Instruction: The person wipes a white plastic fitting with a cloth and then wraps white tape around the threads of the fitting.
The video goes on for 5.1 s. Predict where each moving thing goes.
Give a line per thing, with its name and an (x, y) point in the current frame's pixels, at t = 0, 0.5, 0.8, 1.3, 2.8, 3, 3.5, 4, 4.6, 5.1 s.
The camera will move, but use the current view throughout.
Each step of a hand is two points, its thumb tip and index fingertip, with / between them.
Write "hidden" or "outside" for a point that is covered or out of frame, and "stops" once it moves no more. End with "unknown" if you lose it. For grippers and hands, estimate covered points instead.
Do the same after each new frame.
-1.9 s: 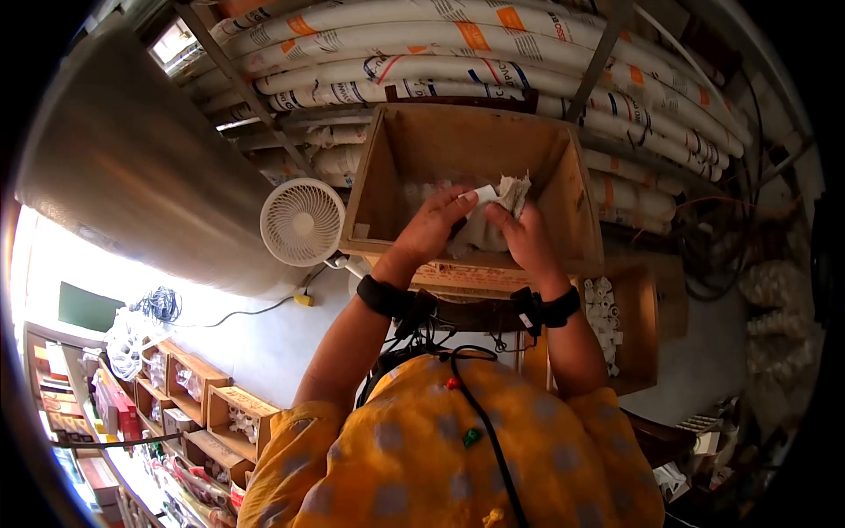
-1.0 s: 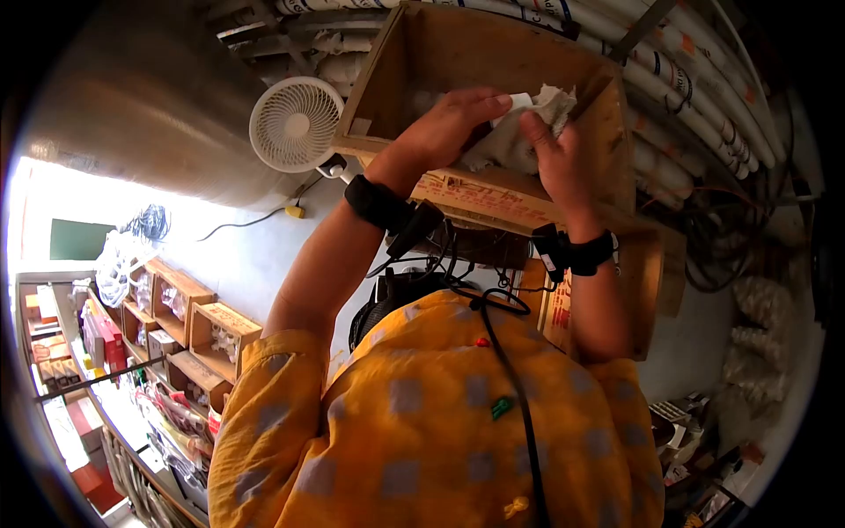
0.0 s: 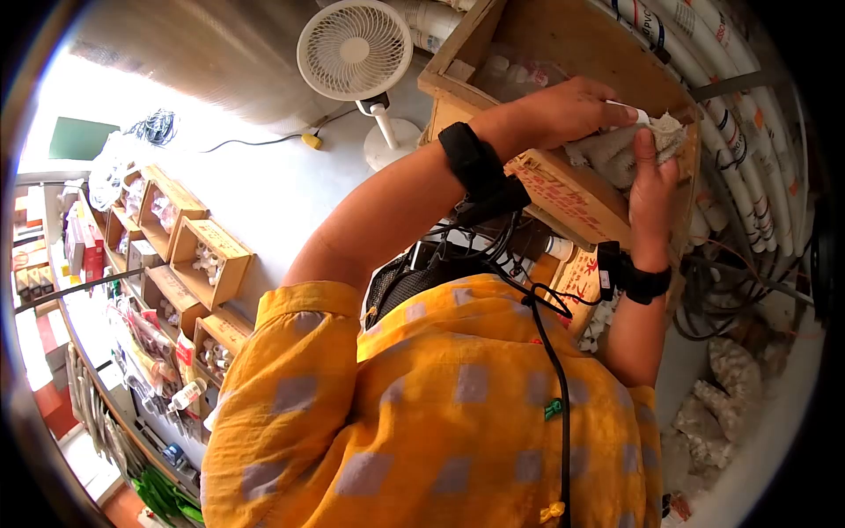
left hand: (632, 118)/(623, 118) (636, 122)/(629, 124) (634, 119)/(626, 127) (634, 116)/(630, 128) (634, 122)/(628, 131) (634, 114)/(630, 129) (643, 98)/(635, 128) (641, 111)/(636, 127) (642, 111)/(639, 126) (639, 117)/(636, 119)

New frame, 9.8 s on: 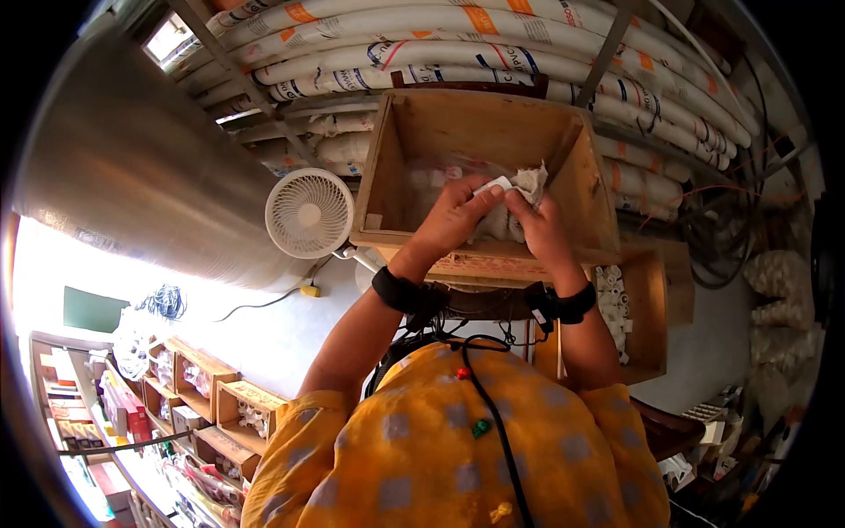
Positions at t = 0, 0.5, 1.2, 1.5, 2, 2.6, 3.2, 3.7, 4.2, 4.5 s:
right hand: (507, 195)/(505, 186) (507, 200)/(503, 193) (516, 199)/(514, 199) (495, 207)/(498, 197) (506, 206)/(504, 199) (500, 210)/(500, 208) (496, 211)/(498, 202) (498, 211)/(500, 201) (507, 202)/(507, 203) (502, 206)/(502, 195)

